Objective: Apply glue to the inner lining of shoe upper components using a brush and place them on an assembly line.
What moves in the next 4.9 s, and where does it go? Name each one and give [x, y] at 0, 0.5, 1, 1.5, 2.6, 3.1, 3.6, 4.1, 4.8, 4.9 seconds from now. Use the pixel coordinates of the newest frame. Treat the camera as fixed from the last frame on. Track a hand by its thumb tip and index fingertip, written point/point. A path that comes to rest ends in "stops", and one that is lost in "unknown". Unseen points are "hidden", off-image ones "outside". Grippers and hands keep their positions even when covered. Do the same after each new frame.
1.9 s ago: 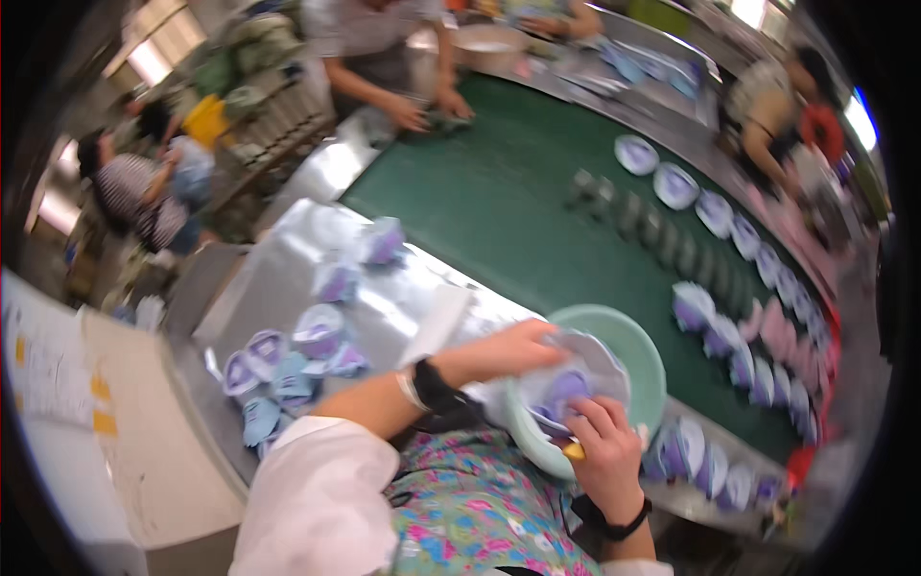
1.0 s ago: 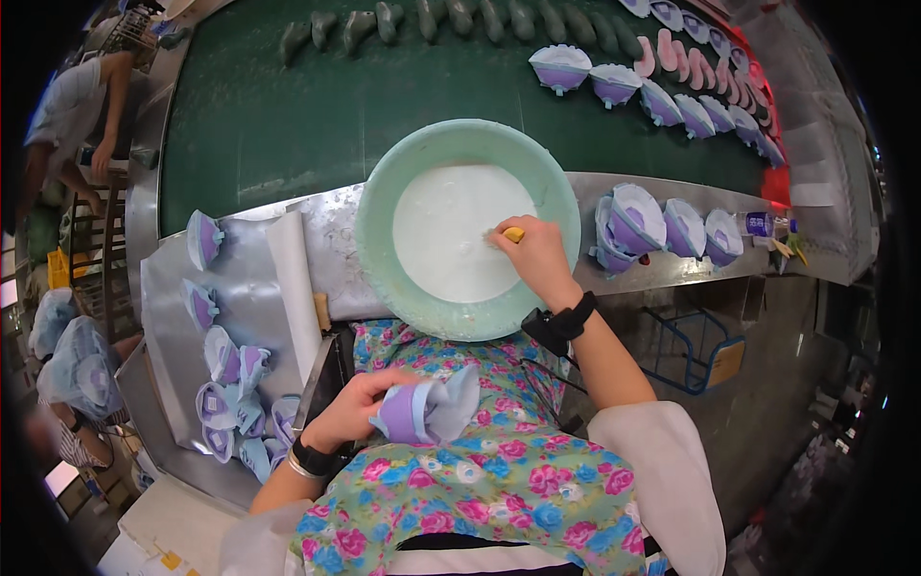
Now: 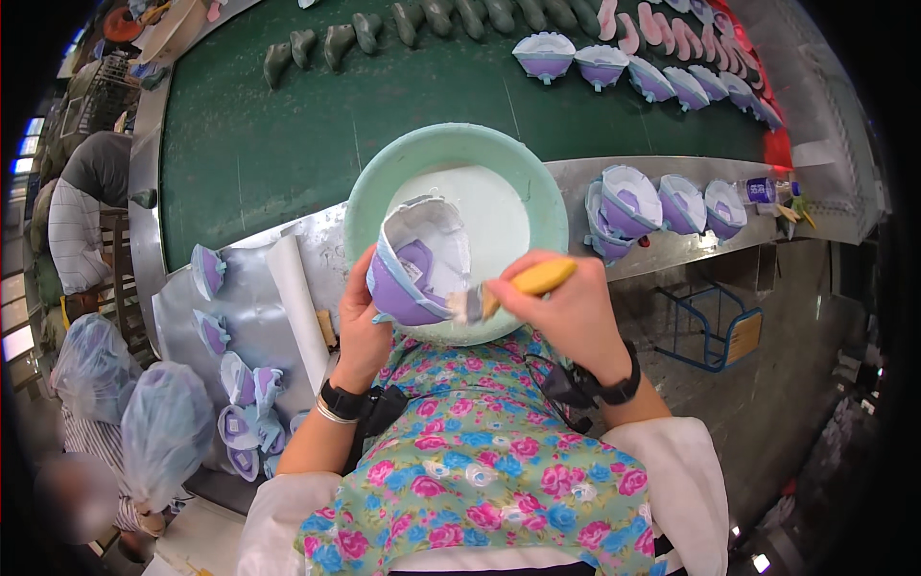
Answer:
yellow-handled glue brush: [511, 288] [473, 267] [648, 237] [646, 206] [413, 338] [488, 231] [443, 256] [484, 295] [493, 231] [528, 250]
purple and blue shoe upper: [420, 264] [452, 317] [469, 74] [530, 68] stops
purple and blue shoe upper: [207, 271] [207, 271] [207, 271] [207, 271] [372, 291] [410, 412] [401, 302] [395, 267] [446, 299] [440, 305]
left hand: [398, 286]/[382, 243] [424, 277]/[449, 281] [454, 84]/[447, 71] [425, 91]/[413, 60] [363, 342]/[319, 271] [402, 428]/[417, 383] [368, 306]/[368, 270] [376, 291]/[359, 244] [419, 290]/[436, 298] [409, 276]/[426, 276]
right hand: [496, 287]/[507, 282] [472, 271]/[470, 257] [648, 228]/[651, 234] [659, 189]/[656, 205] [396, 367]/[368, 323] [480, 227]/[484, 227] [449, 262]/[447, 241] [468, 289]/[479, 294] [480, 246]/[484, 235] [524, 241]/[534, 245]

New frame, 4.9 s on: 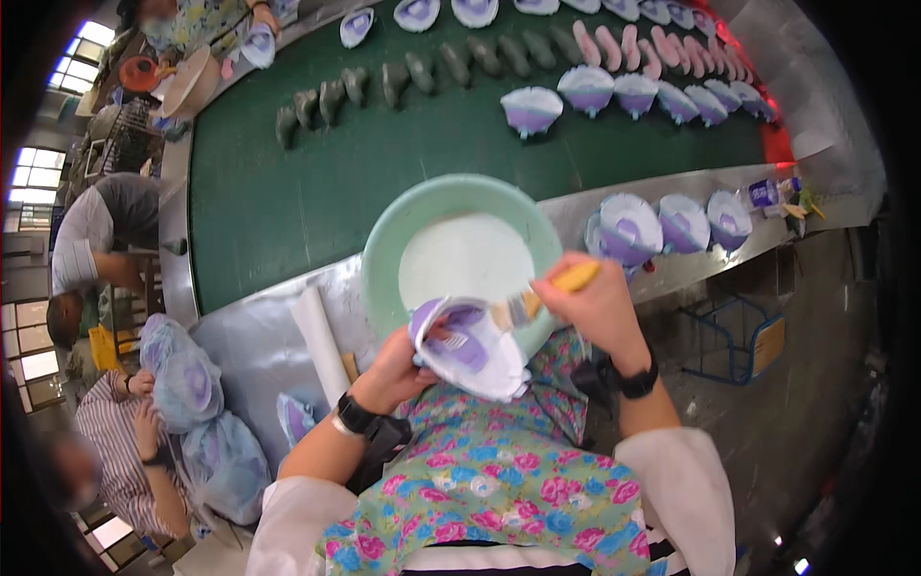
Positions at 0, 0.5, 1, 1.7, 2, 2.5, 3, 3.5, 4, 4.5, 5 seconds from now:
yellow-handled glue brush: [544, 294] [607, 274] [600, 260] [427, 344] [451, 319] [517, 296] [512, 301] [522, 282] [509, 323] [541, 354] [503, 360]
purple and blue shoe upper: [468, 347] [453, 104] [497, 121] stops
purple and blue shoe upper: [295, 418] [295, 418] [295, 418] [362, 310] [360, 274] [374, 299] [389, 325] [456, 441] [466, 354] [455, 320] [474, 374]
left hand: [438, 322]/[453, 321] [445, 116]/[439, 110] [256, 325]/[247, 305] [355, 385]/[354, 359] [342, 325]/[311, 266] [558, 331]/[574, 287] [500, 349]/[515, 321] [432, 460]/[435, 415] [446, 372]/[434, 322] [435, 354]/[410, 310] [453, 334]/[481, 319]
right hand: [540, 286]/[549, 288] [608, 260]/[613, 267] [619, 213]/[613, 246] [388, 364]/[361, 344] [406, 342]/[410, 336] [404, 336]/[380, 305] [483, 319]/[490, 319] [516, 288]/[518, 280] [512, 338]/[507, 317] [532, 350]/[539, 348] [505, 360]/[504, 347]

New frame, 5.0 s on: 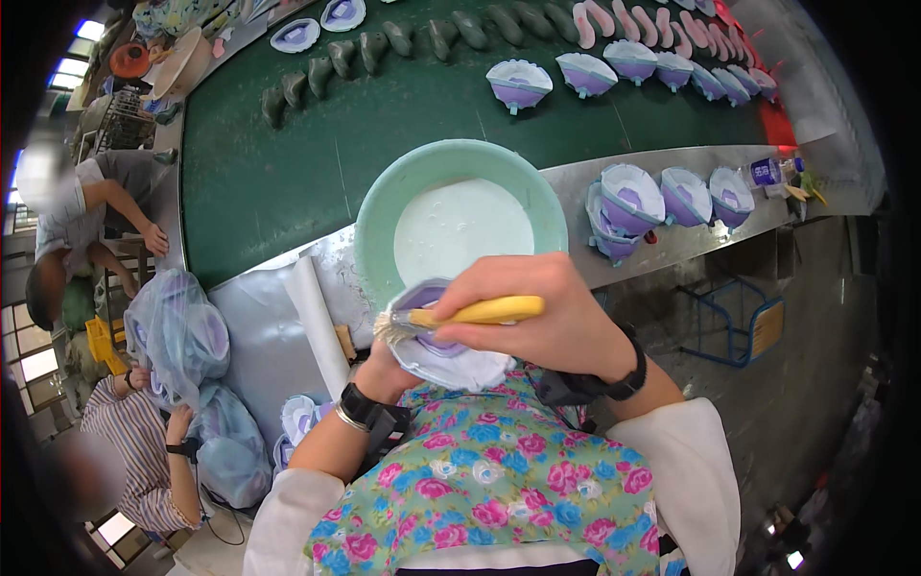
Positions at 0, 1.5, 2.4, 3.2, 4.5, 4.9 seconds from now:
yellow-handled glue brush: [460, 314] [546, 197] [378, 368] [473, 241] [472, 264] [430, 278]
purple and blue shoe upper: [446, 340] [492, 83] stops
purple and blue shoe upper: hidden [276, 422] [318, 331] [361, 368] [359, 307] [429, 347]
left hand: [422, 297]/[453, 282] [302, 429]/[287, 425] [351, 357]/[315, 301] [371, 376]/[363, 344] [344, 309]/[366, 296] [423, 338]/[441, 311]
right hand: [463, 315]/[461, 300] [550, 155]/[539, 181] [370, 386]/[345, 359] [471, 248]/[472, 235] [456, 265]/[467, 259] [422, 299]/[425, 287]

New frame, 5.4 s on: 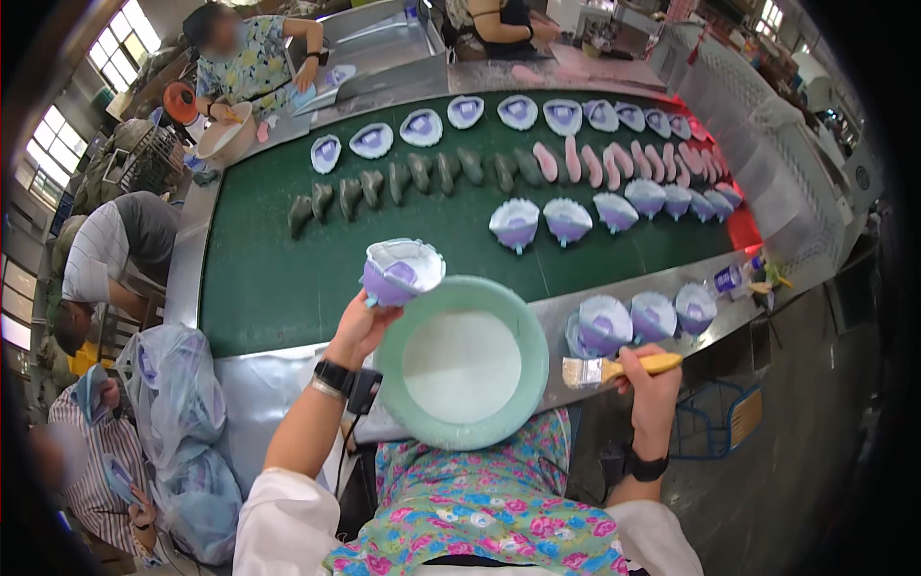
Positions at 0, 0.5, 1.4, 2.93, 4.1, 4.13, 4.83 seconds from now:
yellow-handled glue brush: [622, 367] [590, 324] [797, 348] [761, 534] hidden hidden hidden
purple and blue shoe upper: [400, 271] [447, 218] [565, 199] stops
left hand: [389, 290]/[394, 277] [432, 257]/[434, 253] [542, 354]/[537, 347] unknown
right hand: [624, 352]/[626, 362] [581, 313]/[584, 326] [808, 334]/[795, 340] [739, 558]/[728, 557] unknown

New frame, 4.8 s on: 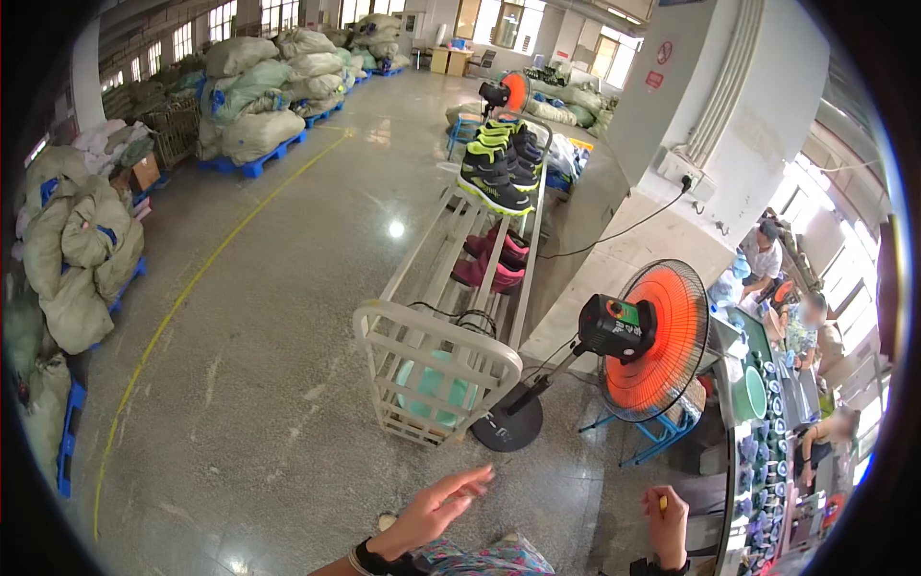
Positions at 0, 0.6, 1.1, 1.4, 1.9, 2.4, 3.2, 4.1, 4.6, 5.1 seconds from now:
yellow-handled glue brush: [662, 504] [705, 560] [747, 521] [768, 504] [779, 454] [781, 444] [776, 374] [744, 392] [740, 392] [760, 382]
purple and blue shoe upper: hidden hidden hidden hidden [740, 351] [740, 351] [763, 384] [731, 353] [721, 372] [722, 379]
left hand: [472, 502]/[486, 471] [506, 559]/[509, 548] [602, 482]/[598, 481] [694, 423]/[694, 422] [725, 379]/[724, 377] [737, 352]/[742, 350] [772, 366]/[765, 379] [744, 343]/[743, 351] [740, 354]/[736, 360] [742, 364]/[737, 371]
right hand: [651, 495]/[648, 498] [702, 555]/[703, 554] [746, 512]/[745, 512] [767, 496]/[765, 497] [779, 447]/[777, 450] [780, 439]/[778, 441] [772, 368]/[775, 370] [744, 390]/[743, 393] [740, 392]/[740, 394] [760, 381]/[760, 384]

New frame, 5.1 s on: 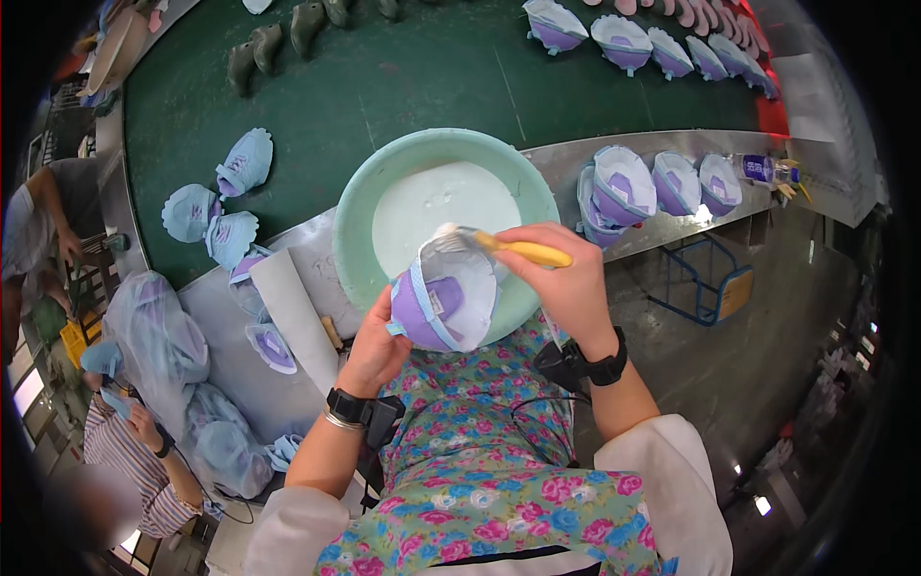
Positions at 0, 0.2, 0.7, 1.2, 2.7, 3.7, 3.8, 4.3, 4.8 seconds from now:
yellow-handled glue brush: [507, 248] [522, 286] [538, 273] [636, 262] [463, 375] [416, 316] [447, 279] [501, 292] [544, 259]
purple and blue shoe upper: [443, 295] [436, 285] [422, 303] [468, 247] hidden hidden hidden [526, 17] [526, 17]
purple and blue shoe upper: [245, 163] [245, 163] [245, 163] [245, 163] [435, 326] [419, 340] [429, 334] [405, 308] [477, 334]
left hand: [412, 307]/[417, 276] [411, 303]/[407, 266] [372, 303]/[405, 291] [423, 235]/[437, 214] [401, 370]/[390, 296] [371, 352]/[378, 316] [379, 351]/[381, 312] [356, 319]/[352, 283] [441, 311]/[459, 312]
right hand: [507, 256]/[511, 241] [515, 285]/[524, 285] [533, 282]/[537, 265] [642, 244]/[645, 256] [432, 405]/[425, 372] [425, 321]/[417, 295] [442, 302]/[440, 284] [493, 293]/[499, 282] [537, 257]/[544, 252]

